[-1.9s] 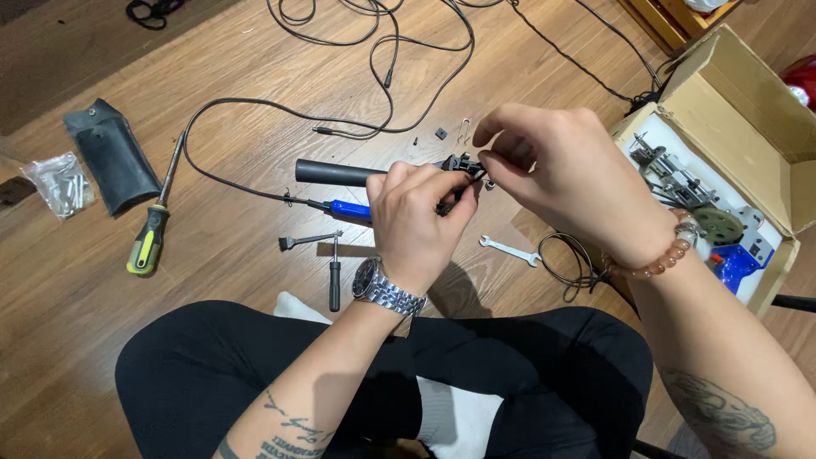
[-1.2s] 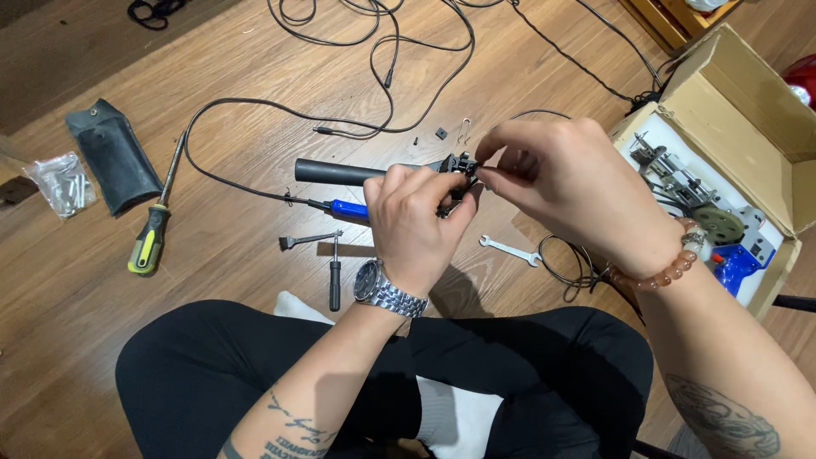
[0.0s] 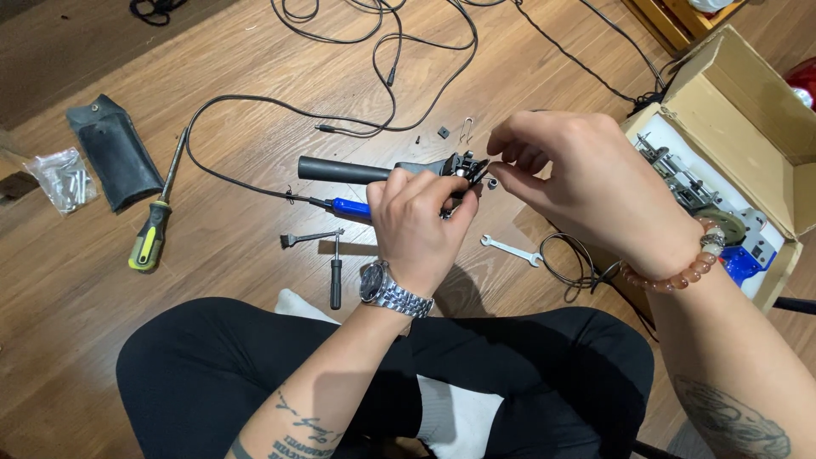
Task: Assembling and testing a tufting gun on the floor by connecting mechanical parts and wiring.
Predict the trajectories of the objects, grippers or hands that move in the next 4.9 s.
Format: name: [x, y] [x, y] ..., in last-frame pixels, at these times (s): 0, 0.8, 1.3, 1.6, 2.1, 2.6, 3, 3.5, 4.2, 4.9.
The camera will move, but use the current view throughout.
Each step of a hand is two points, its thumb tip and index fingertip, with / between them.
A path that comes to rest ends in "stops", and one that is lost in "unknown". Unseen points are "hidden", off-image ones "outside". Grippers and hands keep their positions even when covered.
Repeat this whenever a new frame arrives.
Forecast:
left hand: [474, 191]/[467, 187] [468, 203]/[462, 149] stops
right hand: [496, 171]/[499, 160] [490, 177]/[496, 165] [484, 172]/[499, 173] [496, 170]/[497, 161] [524, 192]/[520, 181] [491, 193]/[491, 190] [483, 189]/[485, 180] [482, 185]/[482, 178] [493, 185]/[481, 173] [477, 182]/[486, 184]

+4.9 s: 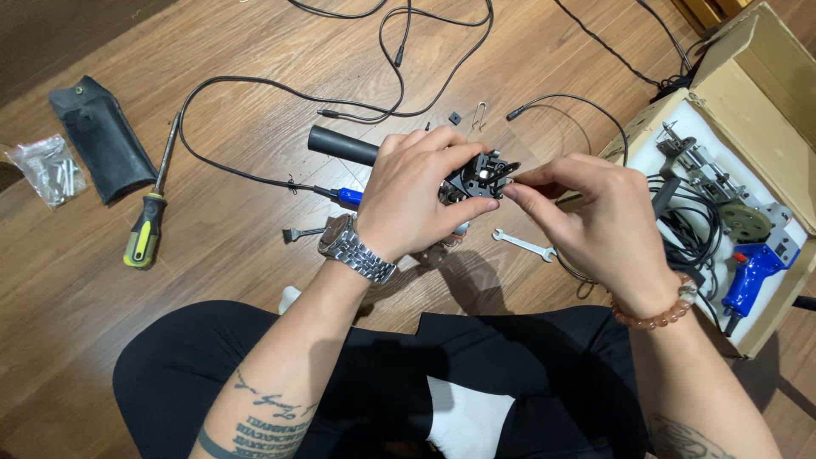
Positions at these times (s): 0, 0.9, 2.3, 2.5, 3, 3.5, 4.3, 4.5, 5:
tufting gun with black side handle and blue grip: [453, 186] [451, 182] [438, 184] [438, 186] [438, 189] [437, 189] [434, 195] stops
left hand: [499, 205]/[489, 152] [486, 210]/[470, 148] [452, 235]/[442, 195] [449, 237]/[452, 188] [461, 235]/[441, 196] [456, 230]/[445, 191] [459, 226]/[451, 180] [445, 238]/[443, 179] [405, 220]/[401, 162]
right hand: [506, 190]/[515, 191] [512, 194]/[521, 194] [508, 196]/[522, 200] [509, 195]/[523, 199] [508, 193]/[534, 199] [506, 195]/[532, 200] [542, 167]/[533, 163] [546, 133]/[549, 116] [424, 128]/[430, 125]

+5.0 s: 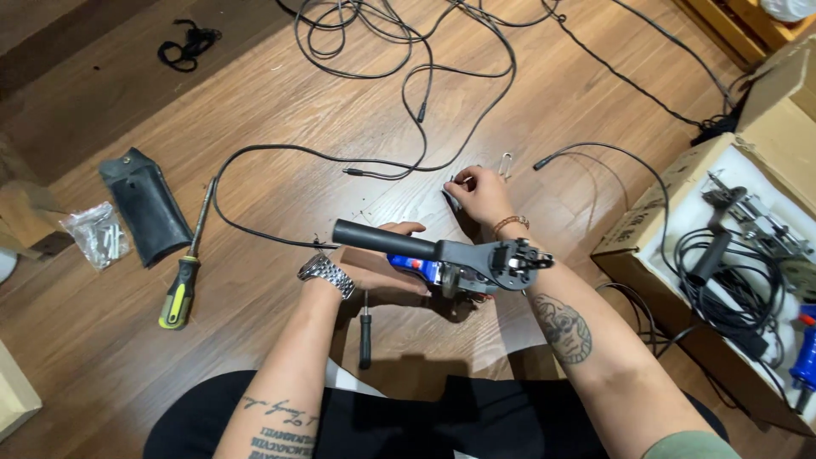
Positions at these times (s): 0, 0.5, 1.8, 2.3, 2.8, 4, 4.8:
tufting gun with black side handle and blue grip: [459, 264] [459, 264] [471, 261] stops
small black screw: [451, 180] [484, 191] hidden hidden hidden hidden hidden
left hand: [429, 295]/[425, 228] [358, 199]/[364, 174] [488, 302]/[501, 248] [487, 299]/[502, 247] [494, 304]/[504, 249] stops
right hand: [449, 186]/[455, 181] [487, 196]/[491, 188] [511, 293]/[507, 290] [508, 293]/[501, 287] [525, 331]/[523, 315] [538, 308]/[536, 297] [534, 309]/[522, 305]

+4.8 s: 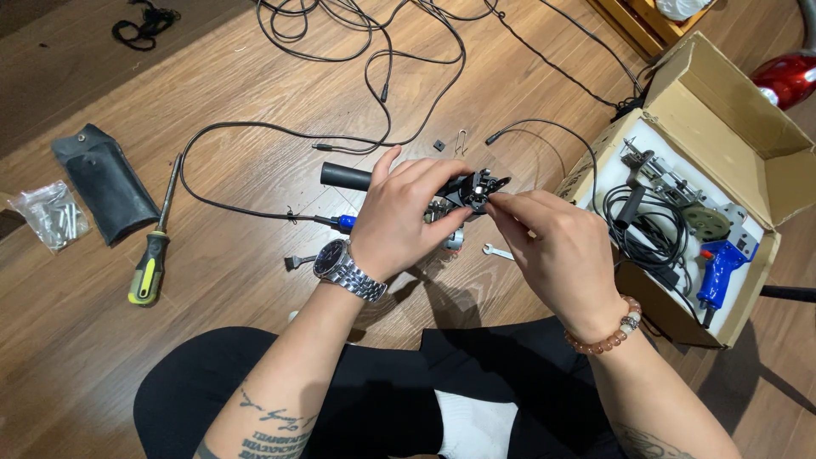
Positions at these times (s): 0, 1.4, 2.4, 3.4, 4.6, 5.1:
small L-shaped hex key: hidden [478, 211] [503, 195] [577, 185] [492, 188] [492, 187]
left hand: [466, 215]/[473, 170] [469, 210]/[470, 189] [470, 204]/[459, 193] [475, 198]/[463, 195] [465, 216]/[463, 192] [461, 205]/[463, 190]
right hand: [499, 209]/[490, 206] [469, 238]/[480, 196] [512, 214]/[512, 178] [564, 213]/[570, 179] [493, 188]/[494, 183] [495, 206]/[485, 192]

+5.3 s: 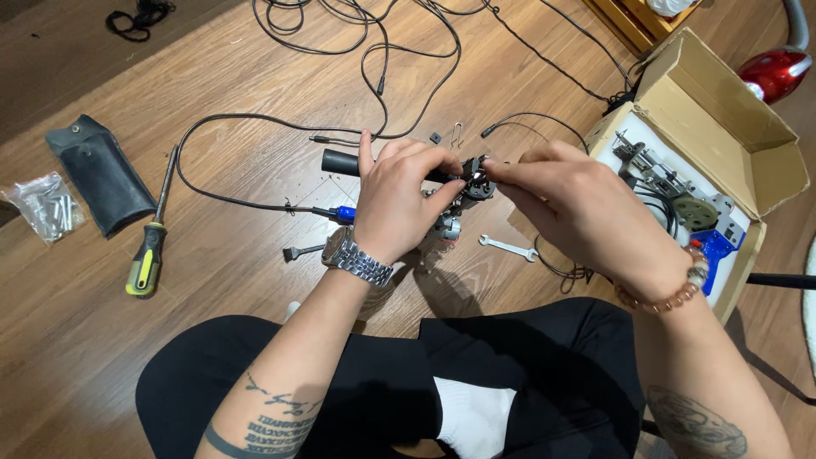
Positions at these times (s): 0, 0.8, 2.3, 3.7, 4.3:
left hand: [463, 185]/[460, 178] [461, 183]/[458, 176] [479, 178]/[481, 177] [483, 177]/[477, 174] [487, 185]/[476, 170]
right hand: [506, 197]/[484, 165] [489, 170]/[482, 160] [487, 175]/[477, 162] [490, 175]/[485, 159] [484, 171]/[478, 159]

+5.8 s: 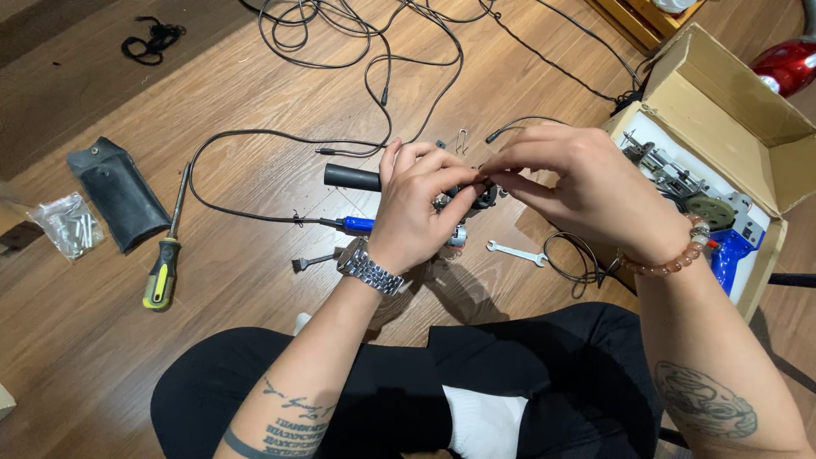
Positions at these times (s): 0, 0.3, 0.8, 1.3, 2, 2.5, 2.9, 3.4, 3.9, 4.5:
left hand: [480, 189]/[482, 184] [477, 213]/[480, 148] [468, 208]/[474, 166] [475, 208]/[475, 165] [469, 211]/[477, 161] [470, 211]/[474, 162] [473, 212]/[480, 157] [474, 213]/[482, 161] [472, 212]/[480, 162] [474, 214]/[478, 167]
right hand: [488, 190]/[476, 174] [483, 181]/[483, 173] [482, 179]/[482, 175] [498, 163]/[504, 166] [496, 216]/[490, 200] [495, 207]/[487, 200] [497, 203]/[487, 201] [504, 205]/[488, 198] [491, 198]/[487, 198] [482, 195]/[497, 198]

